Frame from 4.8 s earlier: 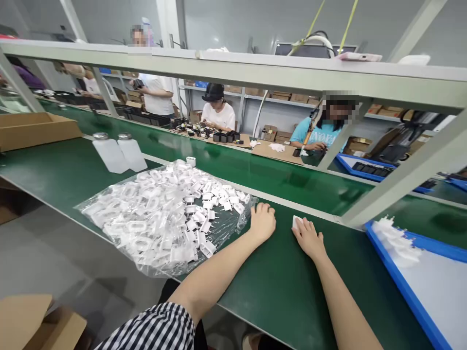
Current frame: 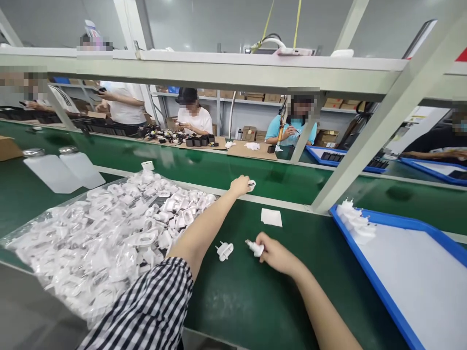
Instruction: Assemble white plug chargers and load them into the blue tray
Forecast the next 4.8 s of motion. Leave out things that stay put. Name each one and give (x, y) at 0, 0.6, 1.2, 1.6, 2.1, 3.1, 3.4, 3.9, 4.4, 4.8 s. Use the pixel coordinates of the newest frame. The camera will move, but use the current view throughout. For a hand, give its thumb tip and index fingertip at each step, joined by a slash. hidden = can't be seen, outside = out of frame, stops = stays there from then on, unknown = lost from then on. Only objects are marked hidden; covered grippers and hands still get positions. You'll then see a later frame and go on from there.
white charger body: (251, 185) (261, 250) (260, 243) (260, 244) (260, 240) (306, 250) stops
white charger body: (148, 166) (148, 166) (148, 166) (148, 166) (148, 166) (199, 175) (206, 176) (212, 176) (242, 205) (245, 250)
white pronged plug cap: (255, 248) (275, 228) (263, 234) (263, 235) (265, 232) (314, 245) stops
white pronged plug cap: (225, 251) (225, 251) (225, 251) (225, 251) (225, 251) (225, 251) (223, 247) (240, 256) (268, 223) (257, 231)
left hand: (249, 188)/(249, 182) (261, 252)/(263, 241) (261, 245)/(261, 229) (262, 241)/(261, 231) (257, 241)/(258, 231) (205, 183)/(200, 170) (210, 180)/(208, 173) (214, 182)/(215, 173) (242, 205)/(246, 196) (254, 244)/(256, 230)
right hand: (261, 254)/(258, 250) (273, 226)/(273, 226) (262, 237)/(259, 229) (262, 239)/(260, 229) (264, 237)/(264, 237) (302, 246)/(300, 228) (220, 266)/(217, 247) (243, 259)/(238, 259) (267, 224)/(267, 220) (260, 233)/(259, 229)

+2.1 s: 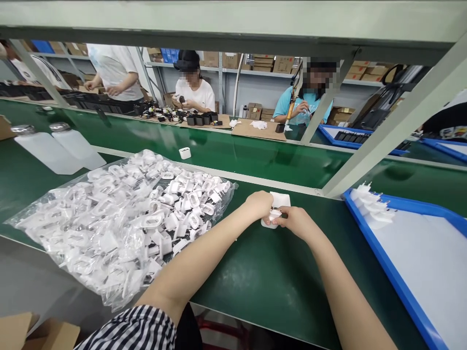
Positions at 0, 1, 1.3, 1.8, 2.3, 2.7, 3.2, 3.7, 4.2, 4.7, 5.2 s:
white charger body: (269, 223) (317, 233) (319, 233) (319, 233) (319, 233) (319, 233) (319, 233) (319, 233) (319, 233) (319, 233) (324, 231)
white charger body: (185, 153) (203, 154) (211, 156) (219, 156) (257, 187) (268, 230) (265, 229) (264, 227) (267, 241) (267, 238) (332, 261)
white pronged plug cap: (274, 214) (328, 228) stops
white pronged plug cap: (230, 232) (230, 232) (232, 229) (249, 239) (280, 206) (268, 214) (269, 215) (268, 216) (267, 221) (267, 221) (321, 239)
left hand: (267, 223)/(266, 213) (210, 163)/(203, 149) (214, 160)/(212, 152) (219, 162)/(220, 152) (250, 187)/(255, 177) (263, 226)/(265, 212) (262, 223)/(264, 211) (265, 228)/(260, 221) (260, 229)/(259, 228) (261, 230)/(257, 227) (321, 254)/(307, 218)
right hand: (273, 219)/(274, 219) (314, 229)/(313, 211) (229, 247)/(224, 228) (252, 241)/(247, 240) (278, 206)/(278, 202) (270, 215)/(269, 211) (269, 218)/(263, 212) (270, 220)/(265, 219) (268, 226)/(267, 225) (268, 226)/(269, 229) (328, 266)/(328, 247)

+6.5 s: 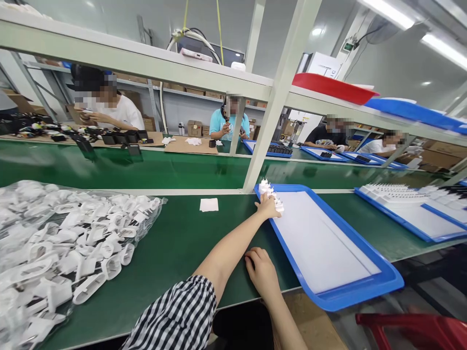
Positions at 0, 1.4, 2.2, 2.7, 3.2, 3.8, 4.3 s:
left hand: (281, 218)/(273, 199) (147, 216)/(152, 210) (114, 197)/(94, 196) unknown
right hand: (249, 256)/(245, 257) (209, 199)/(210, 199) (198, 216)/(196, 218) (190, 224)/(189, 228) (190, 227)/(189, 230) (198, 216)/(202, 199) (194, 221)/(193, 209)

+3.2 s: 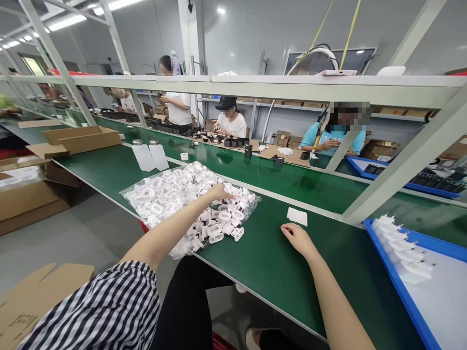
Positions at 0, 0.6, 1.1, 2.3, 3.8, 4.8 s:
white pronged plug cap: hidden (297, 207) (285, 210) (296, 226) (297, 222) (298, 215)
right hand: (283, 227)/(279, 230) (292, 220)/(298, 206) (287, 223)/(287, 212) (286, 229)/(286, 226) (294, 224)/(290, 219) (293, 216)/(292, 215)

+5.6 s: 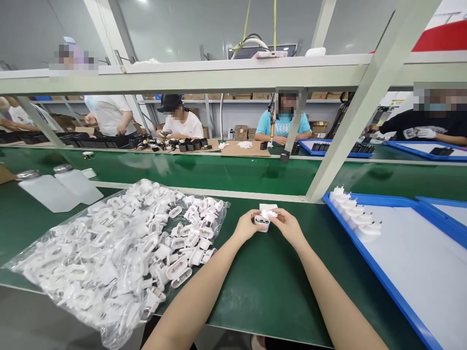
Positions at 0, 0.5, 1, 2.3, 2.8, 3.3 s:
white charger body: (261, 224) (261, 225) (263, 225) (289, 253) (303, 244) (303, 244)
white pronged plug cap: (269, 214) (263, 217) (264, 216) (294, 245) (308, 237) (308, 237)
white pronged plug cap: hidden hidden hidden (215, 264) (242, 220) (258, 216)
left hand: (265, 230)/(262, 214) (264, 228)/(264, 214) (264, 227)/(261, 213) (233, 252)/(234, 241) (239, 226)/(240, 221) (257, 219)/(261, 214)
right hand: (270, 216)/(271, 213) (266, 220)/(261, 214) (264, 225)/(266, 223) (294, 250)/(294, 244) (245, 215)/(247, 206) (254, 216)/(257, 214)

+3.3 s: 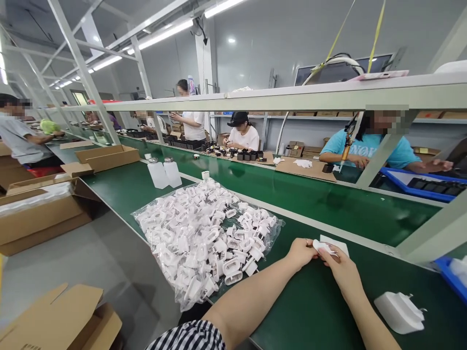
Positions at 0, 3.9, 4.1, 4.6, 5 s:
white charger body: (206, 175) (206, 175) (206, 175) (304, 200) (343, 262)
white pronged plug cap: (323, 248) (319, 259) (314, 257) (317, 248) (327, 247)
left hand: (320, 251)/(326, 247) (303, 235)/(306, 229) (285, 212)/(285, 204) (288, 202)/(288, 196) (307, 254)/(309, 242)
right hand: (319, 246)/(320, 245) (311, 254)/(314, 257) (313, 254)/(312, 253) (319, 249)/(314, 244) (328, 249)/(324, 241)

